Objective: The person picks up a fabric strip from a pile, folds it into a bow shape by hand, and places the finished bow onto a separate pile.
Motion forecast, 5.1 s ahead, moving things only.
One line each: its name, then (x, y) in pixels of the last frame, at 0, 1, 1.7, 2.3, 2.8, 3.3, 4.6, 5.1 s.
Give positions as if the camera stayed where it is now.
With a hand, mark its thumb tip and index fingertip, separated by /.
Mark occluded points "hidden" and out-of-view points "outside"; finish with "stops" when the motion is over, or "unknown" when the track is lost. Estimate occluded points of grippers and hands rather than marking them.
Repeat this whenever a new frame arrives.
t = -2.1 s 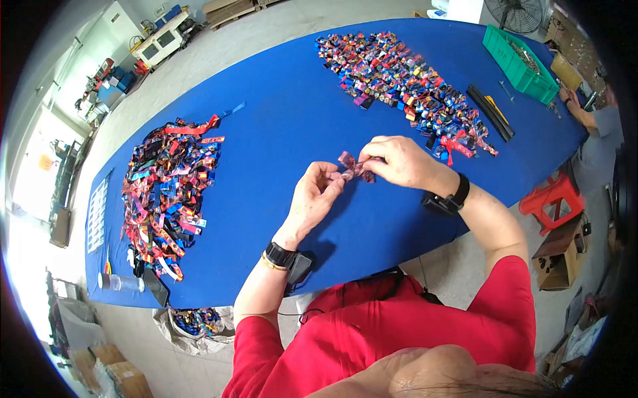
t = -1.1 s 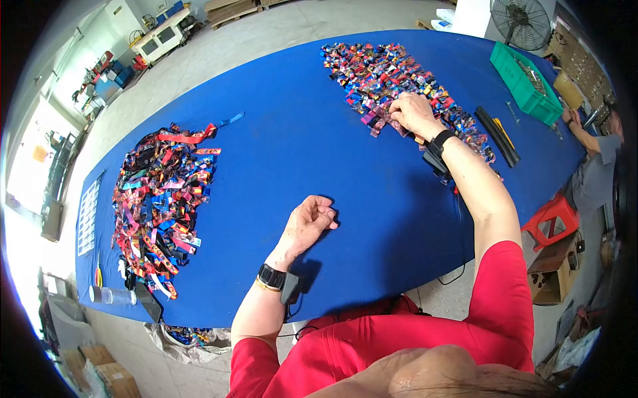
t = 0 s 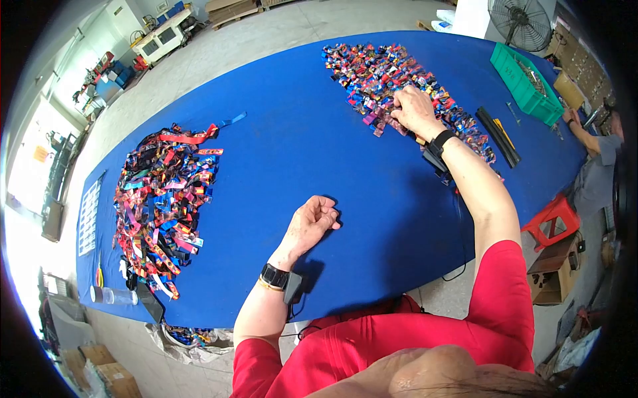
pink patterned fabric bow: (390, 114) (407, 113) stops
right hand: (396, 112)/(399, 105) (428, 369)/(412, 353) (423, 344)/(424, 311) (432, 342)/(421, 324) (499, 330)/(424, 336) (482, 334)/(419, 334) (487, 320)/(408, 338) (497, 313)/(403, 327)

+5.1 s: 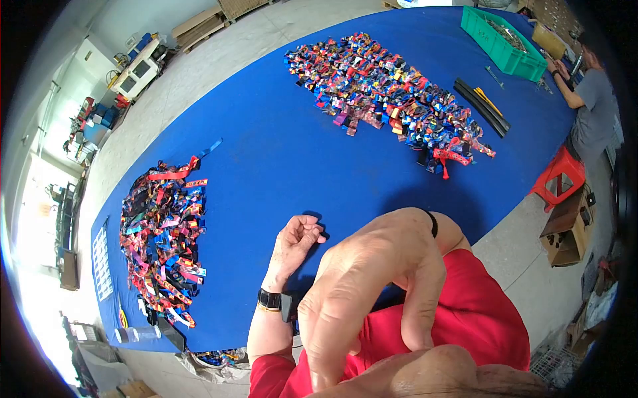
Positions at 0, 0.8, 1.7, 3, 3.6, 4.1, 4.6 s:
white patterned fabric strip with pink backing: hidden hidden hidden (240, 284) (245, 279) (258, 296) (249, 283)
left hand: (316, 228)/(316, 222) (315, 229)/(317, 222) (287, 254)/(280, 242) (329, 311)/(323, 288) (320, 291)/(316, 283) (308, 314)/(299, 306) (216, 296)/(212, 298)
right hand: (446, 359)/(322, 374) (390, 359)/(339, 380) (389, 371)/(367, 374) (384, 389)/(362, 391) (398, 388)/(375, 389) (298, 348)/(254, 311) (271, 277)/(245, 265)

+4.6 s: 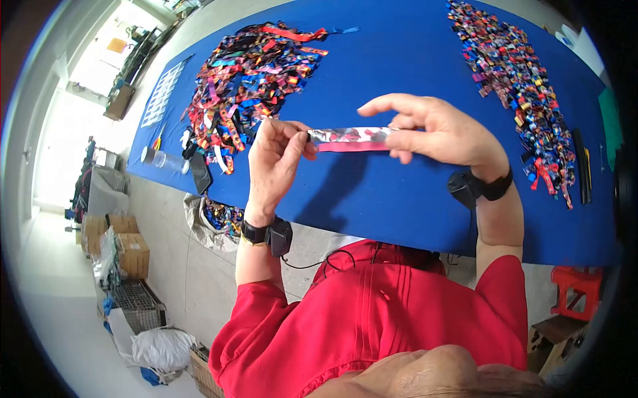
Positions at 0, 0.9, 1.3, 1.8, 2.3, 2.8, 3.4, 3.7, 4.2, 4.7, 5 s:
white patterned fabric strip with pink backing: (354, 136) (352, 136) (352, 139) (397, 179) (406, 192) (399, 190) (401, 189) (407, 192) (412, 196) stops
left hand: (303, 134)/(297, 135) (264, 158)/(256, 159) (267, 158)/(259, 161) (300, 173)/(295, 173) (309, 178)/(303, 179) (360, 199)/(361, 188) (324, 188)/(324, 183) (314, 190)/(315, 183) (316, 198)/(316, 186) stops
right hand: (389, 138)/(366, 115) (431, 116)/(430, 115) (435, 119)/(434, 116) (490, 180)/(491, 179) (501, 198)/(509, 194) (425, 207)/(429, 199) (475, 198)/(479, 197) (495, 203)/(498, 202) (497, 207)/(499, 207) (498, 213)/(500, 210) (498, 212)/(500, 211)

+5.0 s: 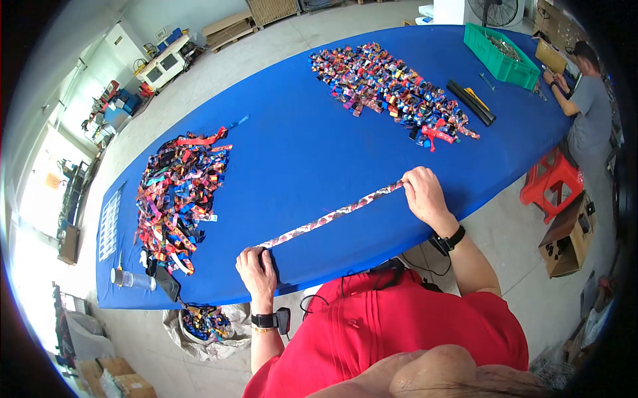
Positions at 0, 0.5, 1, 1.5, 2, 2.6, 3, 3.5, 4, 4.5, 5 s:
white patterned fabric strip with pink backing: (333, 216) (328, 216) (322, 217) (318, 218) (303, 224) (351, 195) (288, 165) (294, 174) (300, 180) (312, 168) (303, 184)
left hand: (266, 252)/(261, 250) (267, 251)/(260, 249) (268, 251)/(258, 246) (267, 252)/(258, 244) (266, 252)/(257, 243) (277, 231)/(272, 221) (292, 169)/(290, 164) (292, 176)/(292, 173) (297, 182)/(297, 179) (296, 181)/(304, 179) (294, 179)/(297, 172)
right hand: (408, 184)/(408, 181) (406, 182)/(406, 180) (404, 182)/(402, 179) (400, 180)/(398, 178) (375, 176)/(373, 174) (301, 222)/(302, 218) (294, 165)/(296, 159) (299, 172)/(297, 167) (300, 174)/(297, 171) (307, 150)/(307, 153) (299, 172)/(299, 170)

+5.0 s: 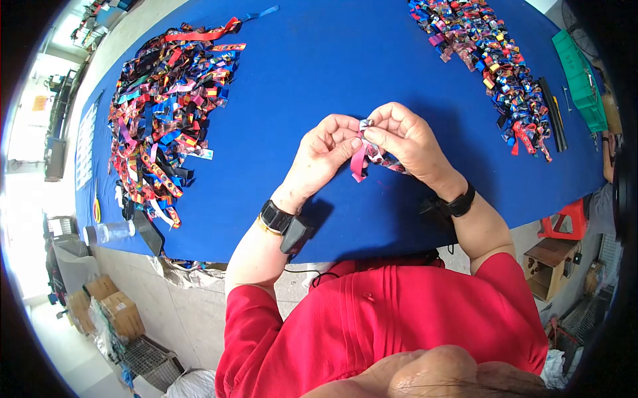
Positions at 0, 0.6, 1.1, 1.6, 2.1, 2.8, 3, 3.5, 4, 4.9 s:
white patterned fabric strip with pink backing: (371, 151) (374, 152) (374, 160) (371, 159) (377, 163) (376, 168) (378, 169) (356, 133) (351, 133) (375, 138)
left hand: (358, 139)/(362, 125) (365, 152)/(368, 151) (364, 150)/(366, 147) (359, 142)/(364, 132) (364, 143)/(364, 141) (366, 148)/(363, 147) (368, 150)/(365, 151) (329, 117)/(334, 121) (322, 117)/(328, 114) (351, 140)/(355, 140)
right hand: (370, 131)/(369, 126) (370, 132)/(371, 130) (370, 133)/(371, 131) (371, 135)/(371, 127) (376, 138)/(375, 132) (375, 140)/(377, 132) (377, 137)/(376, 131) (370, 152)/(360, 133) (382, 133)/(379, 120) (383, 123)/(374, 119)

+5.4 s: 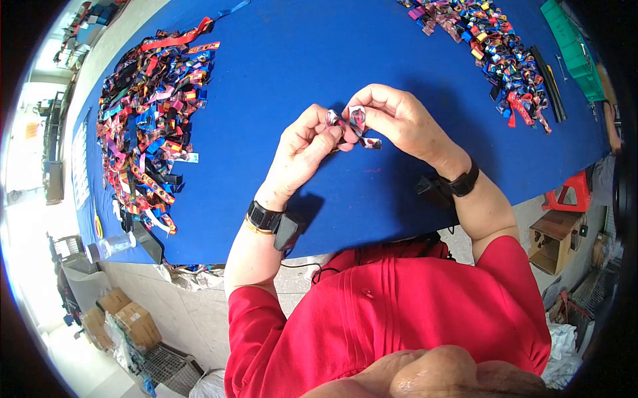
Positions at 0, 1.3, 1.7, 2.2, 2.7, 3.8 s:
white patterned fabric strip with pink backing: (352, 122) (334, 103) (334, 112) (334, 112) (334, 113) (340, 135)
left hand: (334, 128)/(339, 127) (298, 104)/(303, 97) (303, 106)/(310, 98) (298, 111)/(309, 105) (297, 110)/(303, 104) (309, 112)/(321, 106)
right hand: (359, 111)/(350, 115) (372, 89)/(367, 81) (368, 95)/(361, 85) (369, 96)/(361, 85) (367, 97)/(364, 80) (362, 109)/(356, 90)

